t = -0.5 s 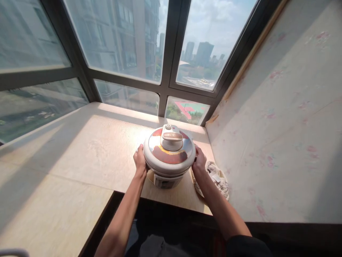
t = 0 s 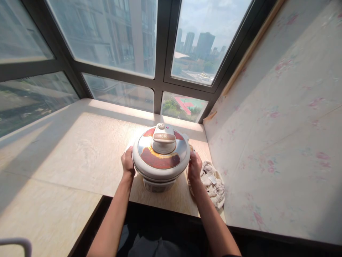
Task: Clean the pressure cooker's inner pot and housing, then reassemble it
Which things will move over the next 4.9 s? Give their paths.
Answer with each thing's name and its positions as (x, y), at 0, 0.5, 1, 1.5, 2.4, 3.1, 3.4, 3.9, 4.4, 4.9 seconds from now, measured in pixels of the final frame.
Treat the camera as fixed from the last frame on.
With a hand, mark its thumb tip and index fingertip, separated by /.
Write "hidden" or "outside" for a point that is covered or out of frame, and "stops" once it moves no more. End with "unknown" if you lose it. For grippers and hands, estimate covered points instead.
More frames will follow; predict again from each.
round cooker lid with handle: (161, 151) (162, 150) (158, 151) (158, 150) (160, 151) (160, 152) (159, 151) (158, 151) (158, 150) (165, 140)
left hand: (132, 147)/(133, 154) (132, 148)/(133, 155) (132, 148)/(133, 155) (131, 148)/(131, 142) (139, 136)/(140, 134) (135, 136)/(139, 136) (137, 137)/(140, 136) (133, 134)/(139, 135) stops

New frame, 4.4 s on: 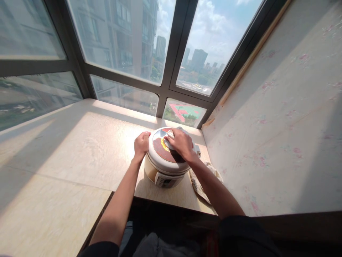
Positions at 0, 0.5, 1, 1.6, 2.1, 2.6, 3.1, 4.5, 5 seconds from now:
gold and white pressure cooker housing: (166, 173) (167, 169) (169, 164) (173, 159) (173, 157) (173, 155) (172, 159) hidden (130, 159)
round cooker lid with handle: (170, 147) (178, 137) (200, 123) (193, 136) (191, 141) (191, 141) hidden (193, 144) (193, 144)
black inner pot: hidden (170, 152) (170, 152) (170, 152) (170, 152) (170, 152) (170, 152) hidden (127, 145)
right hand: (166, 137)/(171, 134) (177, 121)/(183, 126) (201, 110)/(203, 113) (192, 127)/(195, 129) (190, 134)/(193, 134) (189, 137)/(191, 136) unknown

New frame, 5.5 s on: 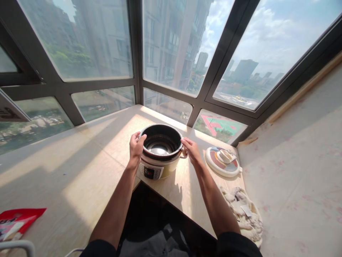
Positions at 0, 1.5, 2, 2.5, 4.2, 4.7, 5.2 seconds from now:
black inner pot: (161, 142) (219, 180) (211, 183) (208, 186) (206, 185) (206, 186) (207, 187)
beige cleaning cloth: (244, 216) (244, 216) (244, 216) (244, 216) (244, 216) (240, 217) (234, 210)
left hand: (145, 135)/(141, 132) (205, 183)/(194, 162) (196, 186)/(190, 168) (194, 189)/(190, 173) unknown

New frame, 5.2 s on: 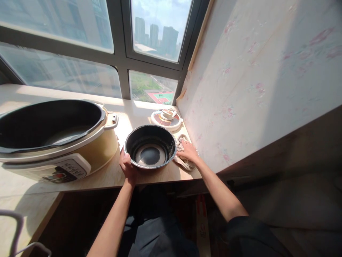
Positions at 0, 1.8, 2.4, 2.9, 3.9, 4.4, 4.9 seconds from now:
beige cleaning cloth: (184, 153) hidden (158, 140) (172, 159) (161, 150) (158, 158) (155, 168)
left hand: (127, 153)/(135, 152) (110, 144)/(130, 137) (133, 151)/(134, 142) (132, 152)/(133, 146) (132, 152)/(132, 141) (131, 153)/(128, 144) (131, 152)/(129, 143)

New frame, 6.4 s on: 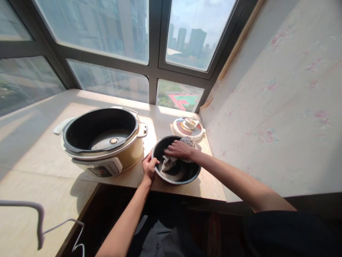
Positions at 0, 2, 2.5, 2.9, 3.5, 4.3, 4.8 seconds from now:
beige cleaning cloth: (175, 156) (166, 168) (177, 172) (174, 169) (173, 167) (185, 167) (179, 160)
left hand: (158, 160)/(160, 153) (155, 153)/(159, 152) stops
right hand: (171, 153)/(165, 152) (165, 171)/(156, 161) (184, 167)/(174, 164) (171, 153)/(171, 152) (170, 166)/(167, 154) (183, 174)/(177, 177) (172, 157)/(169, 155)

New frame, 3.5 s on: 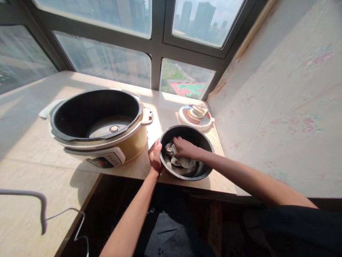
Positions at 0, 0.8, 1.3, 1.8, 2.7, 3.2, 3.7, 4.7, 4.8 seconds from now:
beige cleaning cloth: (180, 158) (194, 159) (187, 151) (178, 161) (196, 171) (197, 138) (169, 146) (241, 144) (249, 148)
left hand: (161, 143)/(166, 139) (161, 144)/(166, 140) (161, 144)/(165, 140) (160, 144)/(165, 147) (161, 144)/(163, 150) (160, 144)/(164, 144) (160, 143)/(163, 150) (160, 142)/(163, 144) (159, 142)/(162, 144)
right hand: (177, 157)/(173, 144) (191, 166)/(185, 169) (179, 148)/(175, 145) (166, 155)/(166, 148) (200, 171)/(183, 171) (195, 134)/(188, 121) (162, 140)/(158, 129) (257, 131)/(261, 124) (270, 141)/(286, 132)

